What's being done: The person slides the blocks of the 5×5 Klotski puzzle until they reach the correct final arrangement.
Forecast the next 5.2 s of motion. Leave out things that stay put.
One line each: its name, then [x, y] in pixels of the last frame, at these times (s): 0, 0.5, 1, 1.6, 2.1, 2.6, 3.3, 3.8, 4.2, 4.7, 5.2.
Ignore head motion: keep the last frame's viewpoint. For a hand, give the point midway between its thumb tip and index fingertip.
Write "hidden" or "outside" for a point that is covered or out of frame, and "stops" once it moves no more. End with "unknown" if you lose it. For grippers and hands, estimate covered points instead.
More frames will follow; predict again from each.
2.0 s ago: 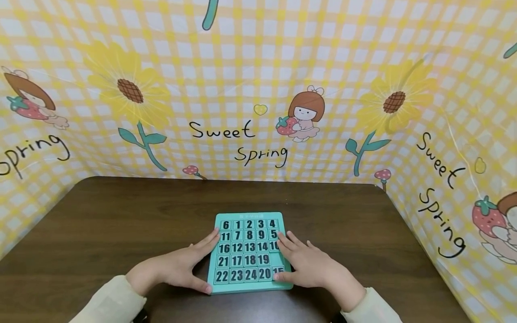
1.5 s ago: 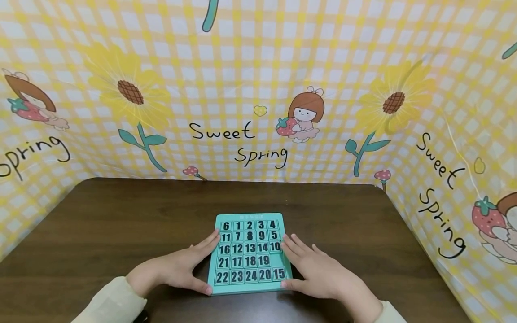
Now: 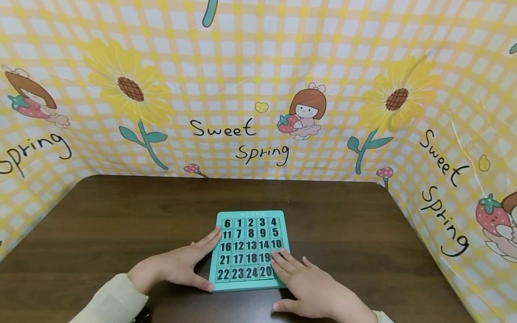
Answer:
number 20 tile: [266, 271] [270, 272] [280, 271] hidden hidden hidden hidden hidden hidden hidden hidden
number 24 tile: [252, 272] [252, 272] [252, 272] [253, 273] [259, 273] [266, 273] hidden hidden hidden hidden hidden
number 23 tile: [238, 273] [238, 273] [238, 273] [238, 273] [238, 273] [238, 273] [246, 273] [252, 273] hidden hidden hidden
right hand: [262, 280] [261, 287] [271, 285] [245, 290] unknown

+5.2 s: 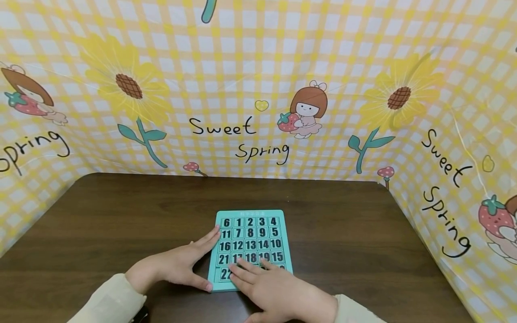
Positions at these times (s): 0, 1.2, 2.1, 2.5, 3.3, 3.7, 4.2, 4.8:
number 21 tile: [224, 259] hidden [222, 272] stops
number 16 tile: [225, 246] [225, 246] [225, 246] [225, 246] [223, 256] [223, 261] stops

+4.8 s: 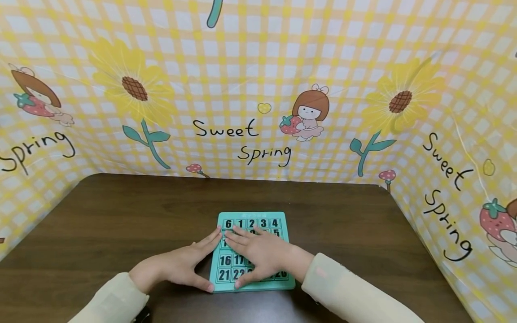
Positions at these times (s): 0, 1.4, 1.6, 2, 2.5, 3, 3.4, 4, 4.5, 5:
number 6 tile: [229, 223] hidden [228, 229] [228, 232] stops
number 1 tile: [241, 223] [241, 223] [241, 223] [241, 223] [236, 224] [232, 224] stops
number 2 tile: [252, 223] [252, 223] [252, 223] [252, 223] hidden hidden hidden hidden hidden [240, 224]

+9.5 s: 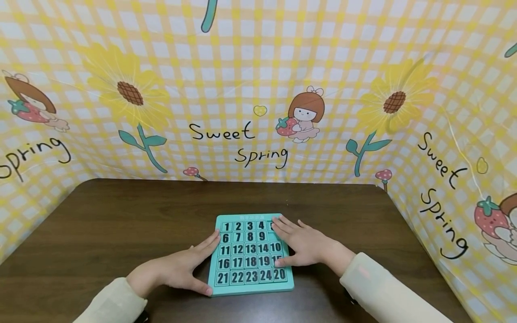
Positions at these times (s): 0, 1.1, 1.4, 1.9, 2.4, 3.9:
number 15 tile: [278, 261] [278, 261] [278, 261] [278, 261] [278, 261] [276, 248]
number 10 tile: [275, 248] [276, 247] [276, 246] [275, 240] stops

